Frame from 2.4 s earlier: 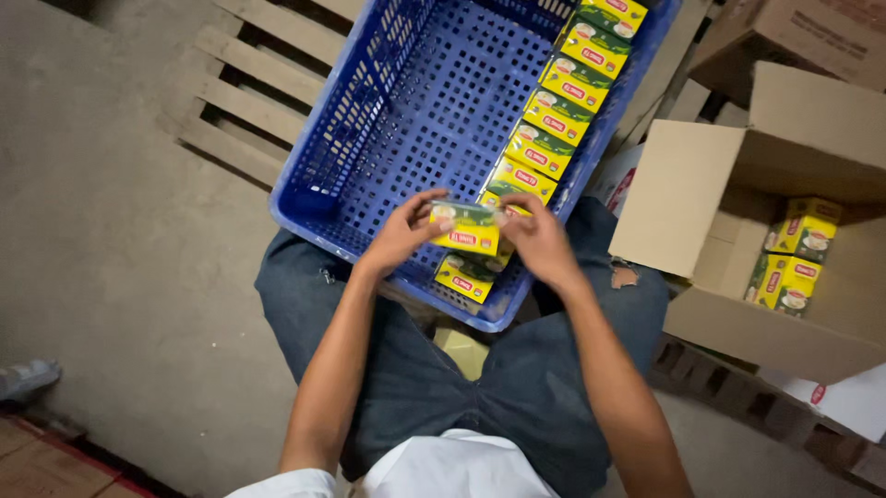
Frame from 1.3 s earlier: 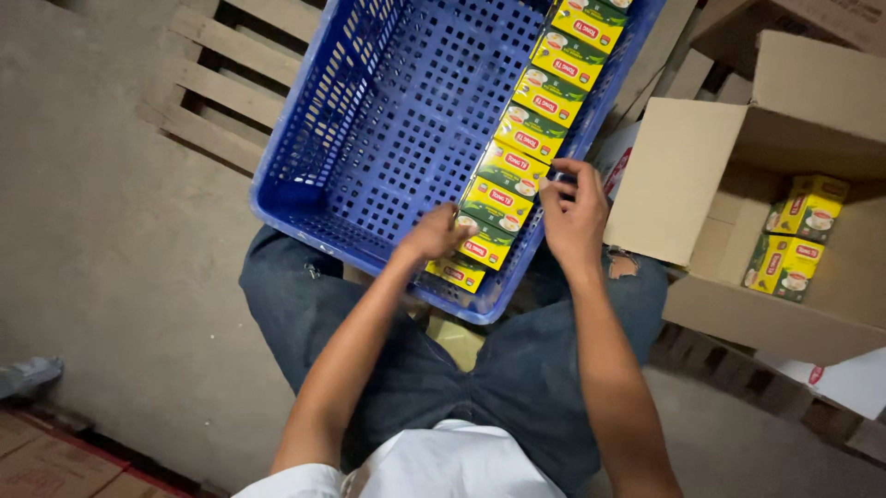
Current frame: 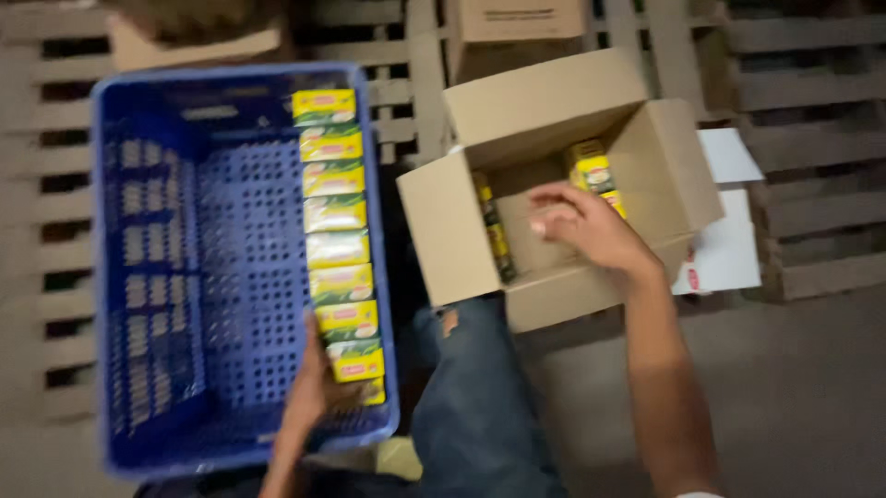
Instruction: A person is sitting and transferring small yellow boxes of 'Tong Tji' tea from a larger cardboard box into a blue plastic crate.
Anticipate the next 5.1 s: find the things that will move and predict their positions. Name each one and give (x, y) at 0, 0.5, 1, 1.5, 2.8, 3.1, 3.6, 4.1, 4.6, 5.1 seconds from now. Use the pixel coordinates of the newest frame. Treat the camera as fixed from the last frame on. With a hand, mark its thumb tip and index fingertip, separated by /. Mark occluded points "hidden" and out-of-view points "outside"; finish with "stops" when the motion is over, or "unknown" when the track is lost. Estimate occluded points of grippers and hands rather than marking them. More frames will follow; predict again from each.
yellow and green tea box: (591, 167) (583, 160) (552, 178) (554, 184) (319, 356) (304, 364) (277, 390) (289, 409) (298, 401) (333, 404)
left hand: (365, 389)/(308, 319) (303, 368)/(248, 326) (294, 358)/(259, 334) (307, 373)/(298, 356) (284, 372)/(275, 339) (303, 384)/(276, 341) (270, 394)/(232, 346) (284, 407)/(274, 381) (293, 396)/(289, 373) (327, 401)/(308, 383)
right hand: (537, 226)/(532, 200) (562, 184)/(601, 166) (542, 200)/(558, 182) (542, 203)/(571, 157) (324, 350)/(325, 327) (318, 379)/(313, 340) (325, 358)/(314, 330) (364, 382)/(315, 330) (366, 381)/(319, 324) (365, 365)/(330, 324)

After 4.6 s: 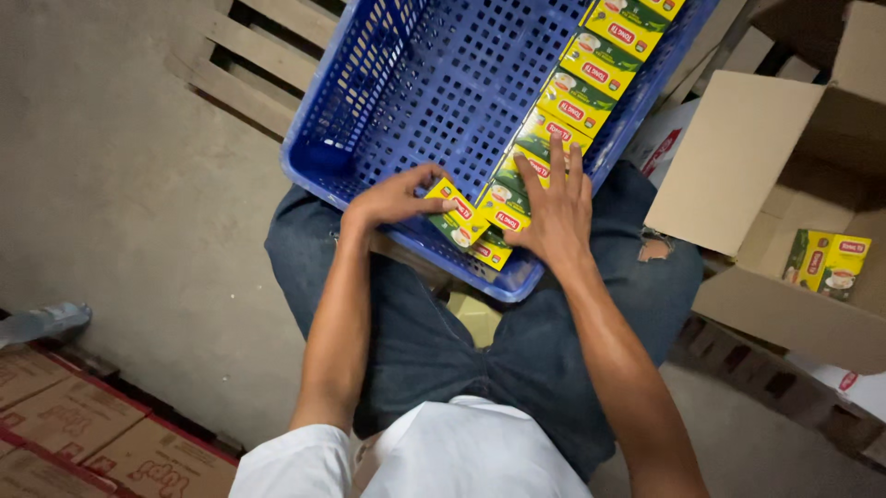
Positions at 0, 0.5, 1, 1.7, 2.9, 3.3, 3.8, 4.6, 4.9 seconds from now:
yellow and green tea box: (457, 213) (472, 238) (486, 249) (492, 248) (486, 255) stops
left hand: (459, 206)/(457, 184) (472, 231)/(458, 205) (490, 235)/(468, 215) (503, 241)/(476, 190) (568, 68)/(548, 61) (617, 43)/(585, 45) (593, 17)/(577, 14) outside outside
right hand: (513, 239)/(519, 160) (521, 226)/(523, 167) (522, 202)/(531, 156) (519, 203)/(530, 164) (667, 162)/(678, 145) (642, 158)/(665, 140) (649, 162)/(660, 146) (650, 179)/(649, 161) (635, 179)/(631, 156)

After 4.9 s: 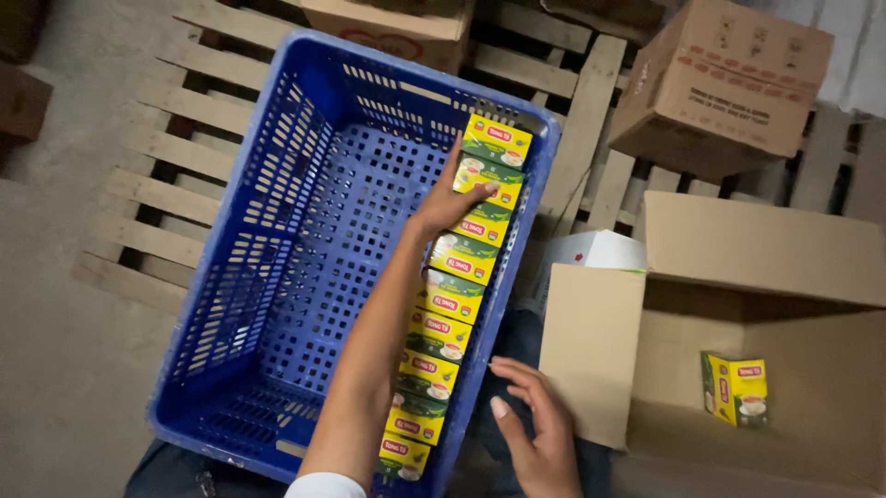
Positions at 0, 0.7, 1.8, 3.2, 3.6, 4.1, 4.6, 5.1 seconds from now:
yellow and green tea box: (735, 389) (735, 389) (714, 370) (471, 284) (457, 163) (499, 136) stops
left hand: (492, 188)/(457, 136) (500, 236)/(510, 197) (511, 338)/(542, 298) (457, 275)/(452, 253) (445, 151)/(428, 147) (483, 114)/(485, 128) (498, 164)/(474, 120) (503, 171)/(448, 100)
right hand: (498, 400)/(493, 370) (480, 411)/(476, 377) (703, 378)/(728, 343) (483, 283)/(500, 255) (516, 270)/(539, 245) (505, 280)/(516, 254) (492, 287)/(505, 259) (494, 283)/(509, 258)

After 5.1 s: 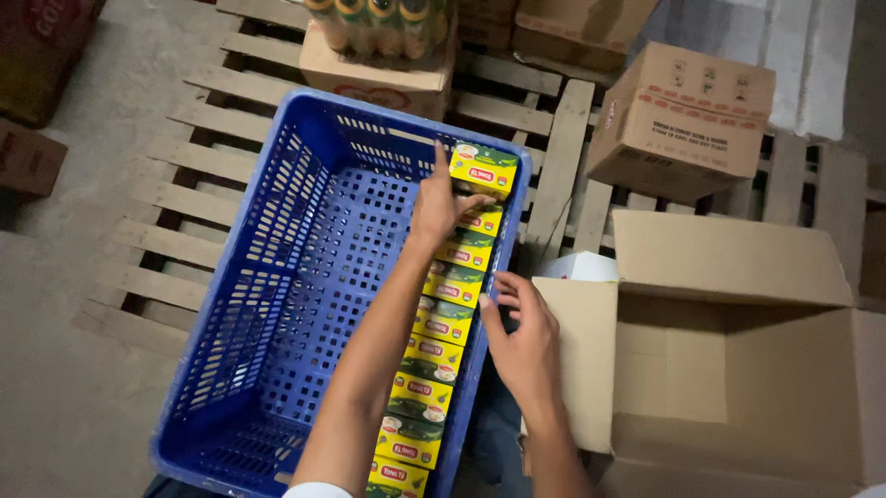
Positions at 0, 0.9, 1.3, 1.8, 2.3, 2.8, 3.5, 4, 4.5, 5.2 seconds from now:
yellow and green tea box: (616, 324) (616, 324) (599, 313) (594, 310) (632, 316) (703, 340) (456, 315) (435, 262) (459, 203) (480, 211)
left hand: (488, 201)/(435, 142) (519, 361)/(540, 312) (512, 363)/(536, 310) (519, 354)/(533, 311) (519, 353)/(529, 312) (508, 351)/(517, 320) (431, 324)/(427, 292) (419, 253)/(405, 226) (452, 194)/(435, 185) (485, 223)/(447, 171)
right hand: (484, 299)/(496, 277) (638, 344)/(643, 331) (600, 325)/(610, 316) (602, 323)/(596, 320) (624, 336)/(630, 326) (689, 339)/(722, 306) (480, 324)/(495, 280) (452, 273)/(477, 239) (495, 262)/(525, 239) (486, 269)/(509, 245)

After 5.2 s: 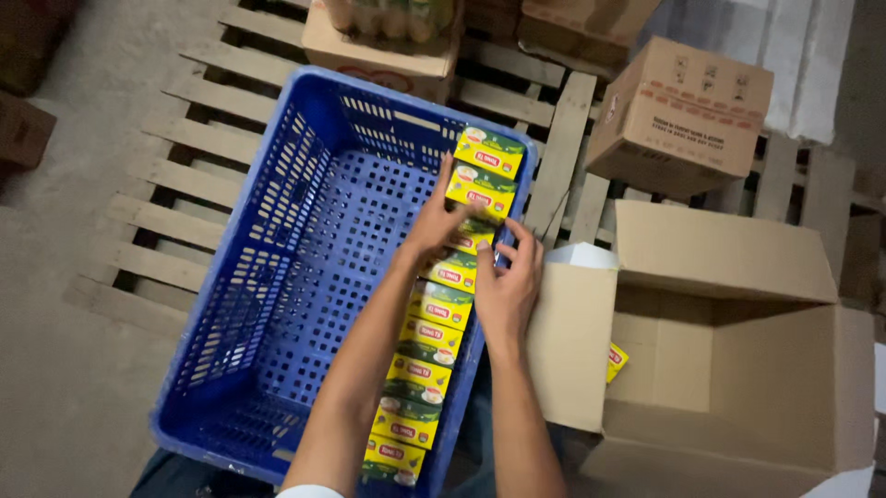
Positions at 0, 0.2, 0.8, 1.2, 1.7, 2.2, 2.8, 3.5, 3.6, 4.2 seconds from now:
left hand: (485, 204)/(449, 152) (486, 221)/(448, 153) (485, 229)/(449, 156) (490, 235)/(443, 155) (483, 226)/(446, 151) (487, 241)/(434, 167) (451, 260)/(409, 197) (504, 365)/(502, 321) stops
right hand: (485, 248)/(509, 226) (484, 249)/(506, 227) (486, 250)/(508, 228) (486, 249)/(508, 229) (491, 248)/(511, 228) (496, 245)/(516, 228) (544, 253)/(559, 235) (642, 354)/(651, 329) (633, 363)/(637, 335) (612, 357)/(588, 329)

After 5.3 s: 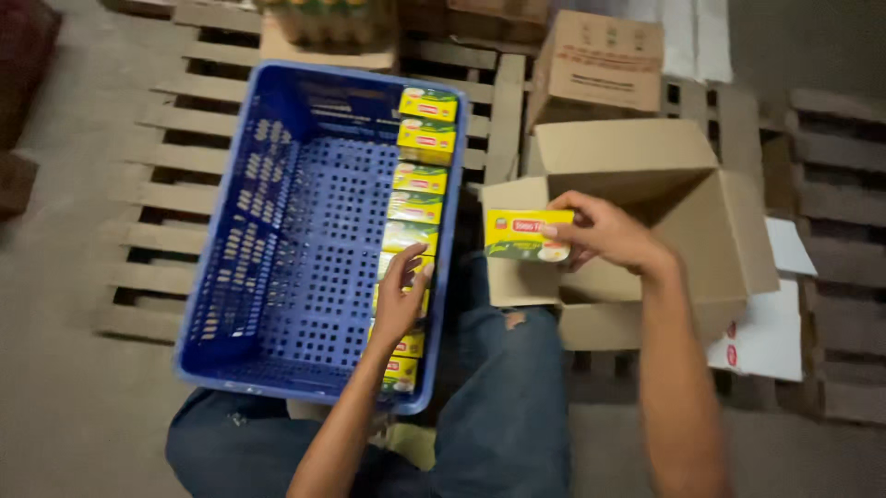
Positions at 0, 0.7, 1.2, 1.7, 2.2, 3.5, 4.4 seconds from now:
yellow and green tea box: (529, 235) (390, 223) (402, 169) (414, 166) (423, 176) (427, 173) (419, 167)
left hand: (431, 268)/(425, 247) (393, 222)/(380, 205) (408, 170)/(388, 157) (419, 168)/(389, 138) (415, 198)/(407, 144) (410, 140)/(399, 135) (367, 156)/(366, 142)
right hand: (546, 231)/(544, 214) (413, 246)/(399, 219) (437, 213)/(453, 185) (427, 229)/(455, 188) (421, 233)/(446, 194) (422, 233)/(458, 198) (424, 239)/(456, 195)

